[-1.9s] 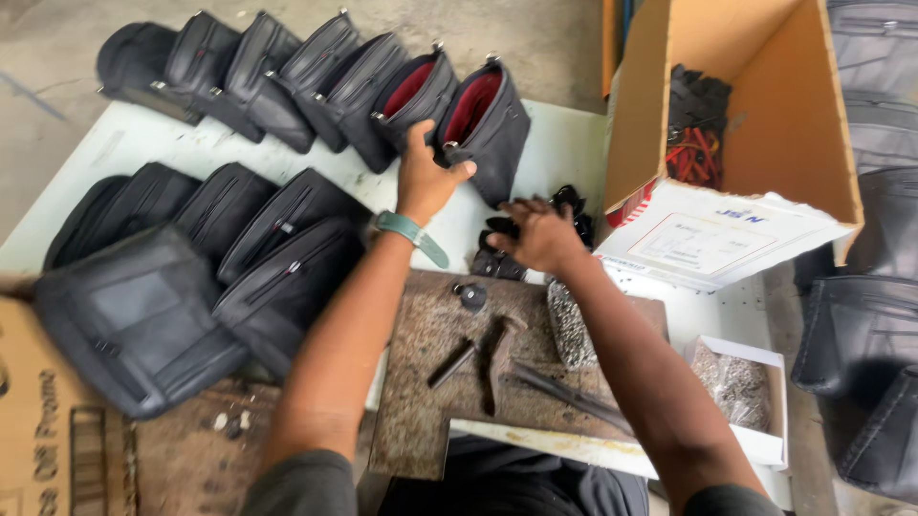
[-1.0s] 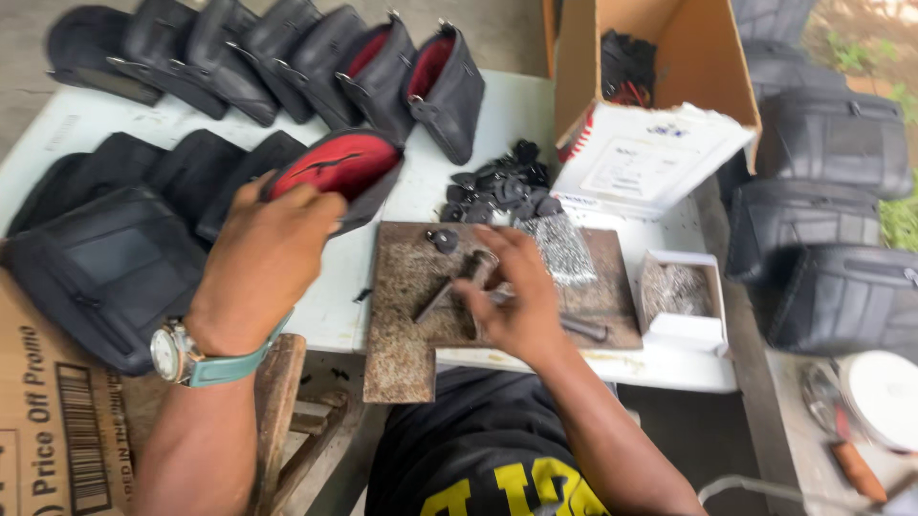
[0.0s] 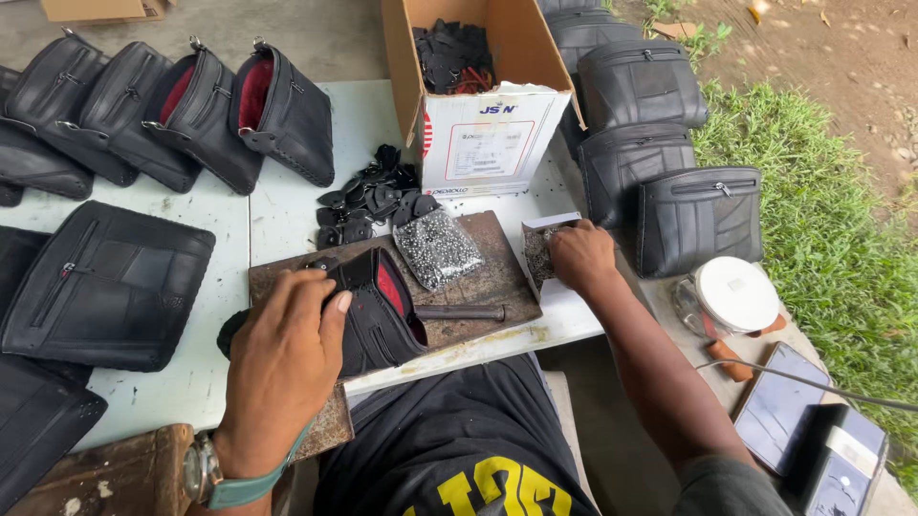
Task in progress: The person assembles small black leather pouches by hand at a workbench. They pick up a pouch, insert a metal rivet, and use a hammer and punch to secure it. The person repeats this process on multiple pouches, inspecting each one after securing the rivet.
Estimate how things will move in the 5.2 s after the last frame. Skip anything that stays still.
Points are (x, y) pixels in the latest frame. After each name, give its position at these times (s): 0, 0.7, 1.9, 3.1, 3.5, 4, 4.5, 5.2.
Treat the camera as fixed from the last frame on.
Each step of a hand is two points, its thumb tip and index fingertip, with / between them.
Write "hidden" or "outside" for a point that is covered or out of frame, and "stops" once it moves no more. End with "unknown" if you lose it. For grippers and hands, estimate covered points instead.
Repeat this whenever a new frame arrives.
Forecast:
black leather pouch with red lining: (359, 312) (345, 312) (363, 322) (336, 289) (331, 303) (328, 294) (316, 286) (333, 299)
left hand: (348, 298)/(328, 281) (351, 312)/(329, 286) (379, 328)/(351, 290) (369, 347)/(326, 271) (351, 382)/(342, 295) (297, 323)/(299, 261) (330, 355)/(300, 265) (310, 319)/(328, 279)
right hand: (566, 251)/(562, 258) (559, 226)/(561, 226) (404, 298)/(424, 273) (516, 257)/(512, 251) (564, 257)/(562, 261) (562, 254)/(561, 262) (556, 229)/(552, 229) (386, 268)/(404, 249)

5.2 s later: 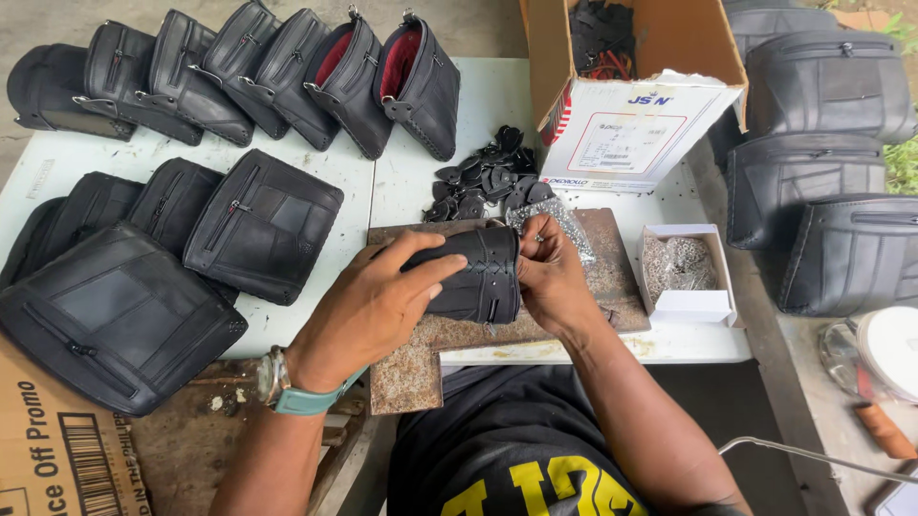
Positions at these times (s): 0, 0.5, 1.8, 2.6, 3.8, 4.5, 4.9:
black leather pouch with red lining: (456, 275) (455, 289) (393, 249) (459, 250) (464, 256) (444, 262) (444, 256)
black leather tab with metal ring: hidden hidden hidden (526, 294) (461, 322) (417, 305) (424, 298)
left hand: (439, 292)/(462, 257) (435, 311)/(459, 285) (372, 225)/(327, 252) (433, 277)/(446, 254) (459, 304)/(462, 293) (416, 285)/(422, 261) (421, 282)/(427, 259)
right hand: (505, 254)/(525, 237) (510, 273)/(521, 261) (474, 184)/(451, 170) (545, 286)/(542, 271) (476, 318)/(490, 308) (538, 220)/(544, 220) (557, 217)/(556, 209)

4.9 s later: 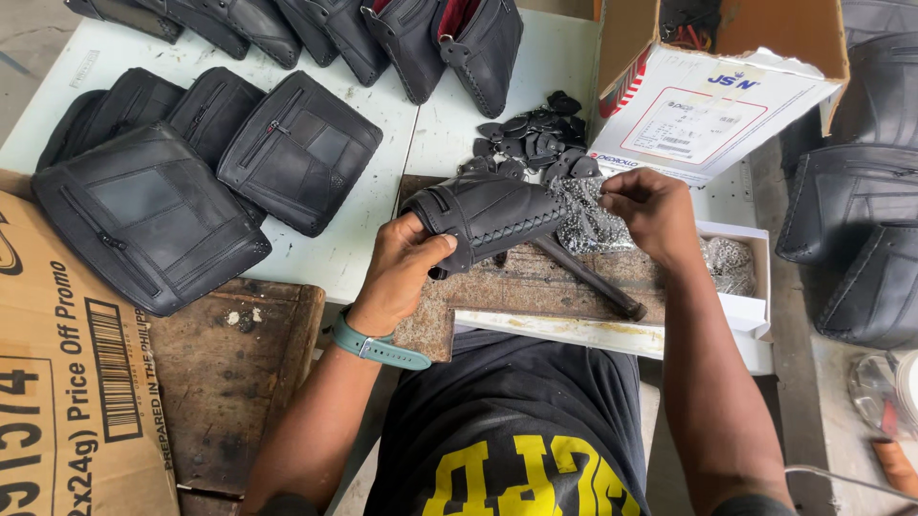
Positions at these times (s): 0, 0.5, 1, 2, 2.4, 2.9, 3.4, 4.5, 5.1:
black leather pouch with red lining: (482, 218) (502, 210) (516, 199) (549, 217) (519, 217) (501, 223) (478, 196) (504, 197) (517, 197)
black leather tab with metal ring: (453, 258) (483, 250) (521, 249) (513, 188) (482, 189) (453, 197) (423, 185) (460, 206) (502, 222)
left hand: (454, 240)/(464, 219) (483, 242)/(487, 231) (524, 253)/(522, 239) (506, 202)/(526, 195) (466, 201)/(481, 193) (465, 219)/(458, 198) (443, 214)/(430, 192) (472, 226)/(466, 195) (504, 244)/(501, 220)
right hand: (604, 198)/(605, 190) (611, 228)/(619, 223) (538, 258)/(575, 240) (563, 232)/(621, 162) (533, 209)/(577, 169) (508, 212)/(555, 167) (603, 203)/(601, 194) (523, 247)/(533, 236) (518, 246)/(554, 215)

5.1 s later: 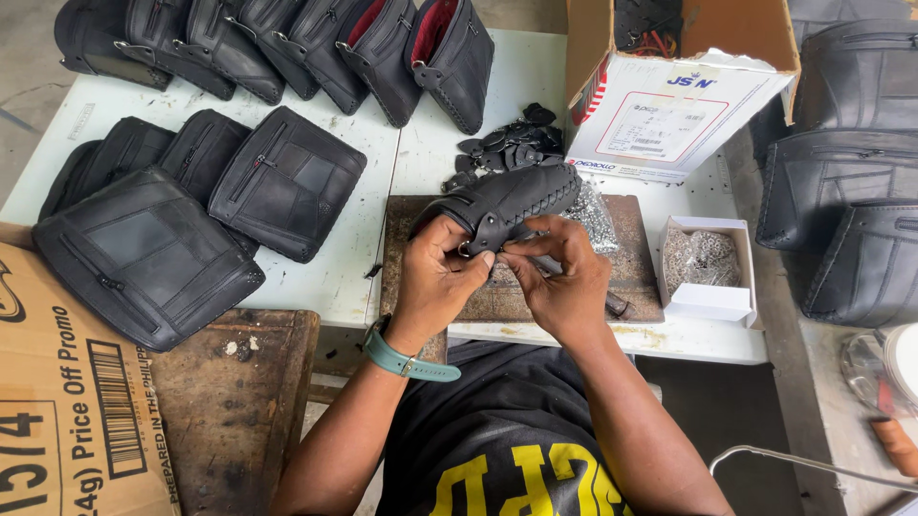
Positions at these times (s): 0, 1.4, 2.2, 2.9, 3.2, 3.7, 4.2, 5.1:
black leather pouch with red lining: (499, 208) (419, 415) (400, 375) (393, 364) (392, 366) (401, 376) (411, 376) (410, 368)
rusty metal hammer: (610, 301) (610, 301) (610, 301) (610, 301) (610, 301) (610, 301) (610, 301) (608, 225)
short metal punch: hidden (476, 224) (476, 224) (446, 212) (368, 265) (388, 308) (396, 320) (424, 324)
black leather tab with metal ring: (486, 234) (457, 332) (443, 332) (430, 333) (429, 337) (433, 338) (436, 334) hidden
left hand: (490, 254)/(485, 231) (431, 326)/(453, 325) (425, 341)/(437, 317) (467, 218)/(461, 220) (390, 271)/(389, 264) (408, 316)/(404, 309) (421, 333)/(418, 325) (432, 334)/(429, 314)
right hand: (504, 256)/(535, 222) outside/(424, 426) (417, 409)/(391, 372) (404, 400)/(375, 375) (409, 415)/(396, 378) (431, 405)/(394, 380) (512, 307)/(528, 270) (577, 255)/(583, 244)

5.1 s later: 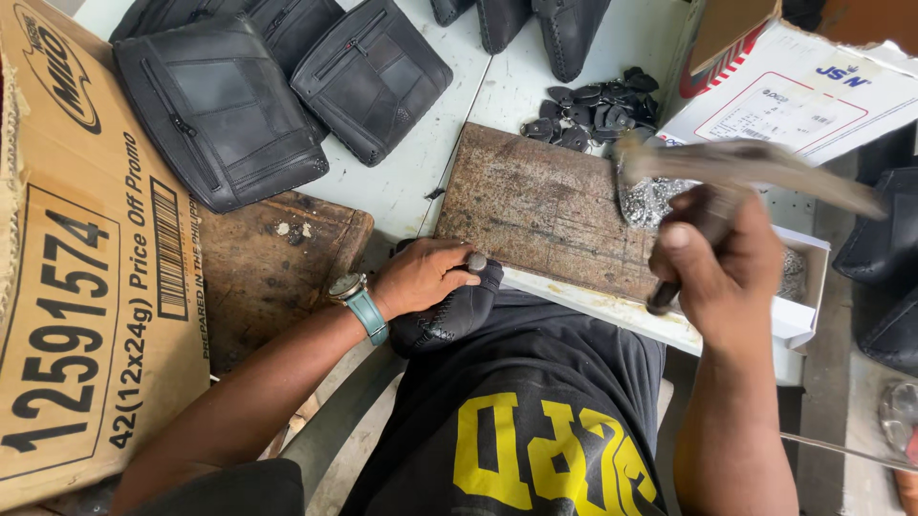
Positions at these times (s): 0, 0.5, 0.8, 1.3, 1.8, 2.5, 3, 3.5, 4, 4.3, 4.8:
black leather pouch with red lining: (445, 304) (449, 298) (443, 299) (448, 305) (436, 306) (446, 305) (453, 293) (452, 285) (448, 292) (447, 292) (435, 312)
rusty metal hammer: (713, 208) outside (554, 242) (584, 227) (586, 242) (586, 242) (585, 191) (645, 167) (564, 218) (575, 233) (584, 244)
short metal punch: (475, 264) (479, 257) (475, 260) (469, 258) (437, 222) (441, 251) (434, 254) (440, 249) (433, 251) (424, 245) (429, 254)
black leather tab with metal ring: hidden hidden hidden hidden (458, 267) (478, 271) hidden hidden hidden hidden hidden
left hand: (475, 277)/(475, 257) (481, 270)/(480, 252) (473, 271)/(474, 254) (474, 273)/(471, 262) (453, 238)/(447, 234) (449, 272)/(447, 256) (449, 264)/(450, 250) (449, 261)/(446, 248) (449, 265)/(447, 253) (441, 254)/(437, 247) (440, 261)/(437, 252)
right hand: (674, 230)/(681, 222) (889, 222)/outside (564, 264)/(567, 245) (589, 254)/(572, 220) (483, 331)/(463, 278) (553, 277)/(558, 238) (571, 226)/(592, 213) (648, 224)/(656, 199) (575, 239)/(568, 200) (596, 255)/(583, 217) (459, 280)/(478, 246)

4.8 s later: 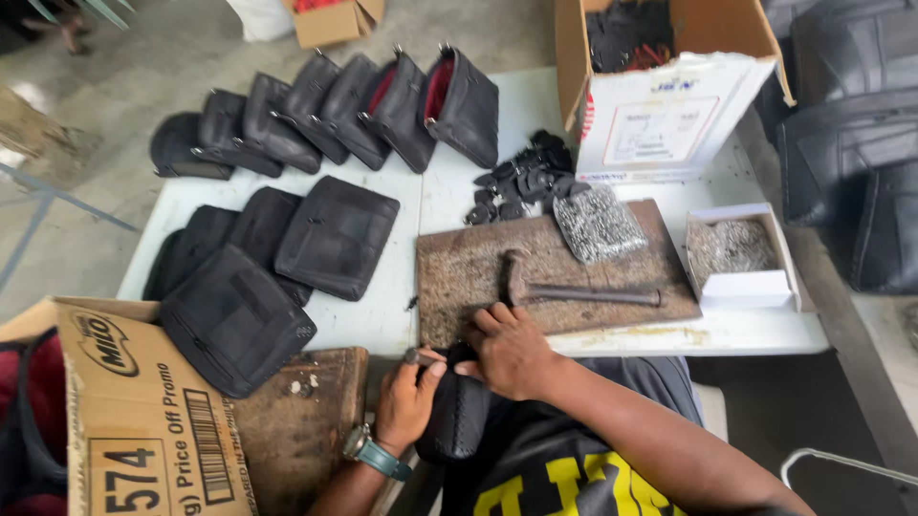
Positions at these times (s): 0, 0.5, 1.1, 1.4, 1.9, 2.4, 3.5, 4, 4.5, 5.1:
black leather pouch with red lining: (455, 409) (441, 443) (501, 310) (503, 304) (487, 275) (481, 285) stops
short metal punch: (423, 360) (414, 320) hidden hidden hidden hidden hidden hidden hidden hidden
black leather tab with metal ring: hidden hidden (580, 296) (588, 317) hidden hidden hidden hidden hidden hidden
left hand: (441, 360)/(437, 353) (435, 321)/(432, 334) (507, 299)/(487, 284) (468, 282)/(470, 249) (440, 247)/(428, 233) (473, 258)/(447, 241) (474, 272)/(438, 238) (477, 264)/(443, 238) (481, 270)/(444, 242) (483, 271)/(447, 243)
right hand: (464, 370)/(470, 332) (452, 433)/(453, 405) (599, 282)/(577, 269) (599, 318)/(577, 299) (547, 332)/(550, 280) (517, 297)/(510, 273) (744, 231)/(751, 230) (608, 256)/(598, 251) (513, 276)/(537, 249) (515, 281)/(540, 254)

